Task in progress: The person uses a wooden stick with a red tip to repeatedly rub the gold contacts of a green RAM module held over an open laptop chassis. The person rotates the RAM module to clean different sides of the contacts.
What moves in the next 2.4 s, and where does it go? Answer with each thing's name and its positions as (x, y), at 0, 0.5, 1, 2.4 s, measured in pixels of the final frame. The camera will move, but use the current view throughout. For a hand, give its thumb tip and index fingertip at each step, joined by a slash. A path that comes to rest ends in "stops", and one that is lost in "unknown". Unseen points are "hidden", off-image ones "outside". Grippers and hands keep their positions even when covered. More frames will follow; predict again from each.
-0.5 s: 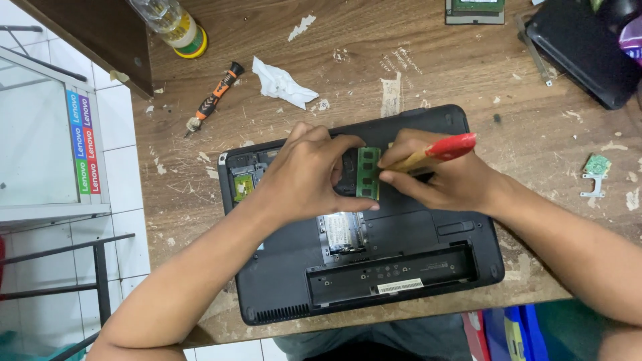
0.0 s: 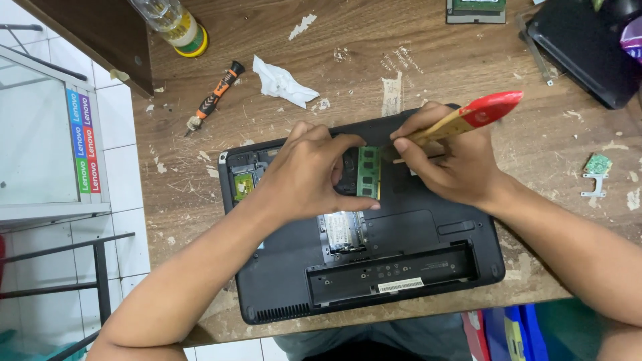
wooden brush with red tip: (457, 122) (461, 111) (441, 170) (436, 176)
left hand: (373, 213)/(364, 145) (371, 227)/(364, 144) stops
right hand: (397, 142)/(401, 131) (395, 142)/(408, 124) (385, 208)/(391, 181) (377, 205)/(386, 189)

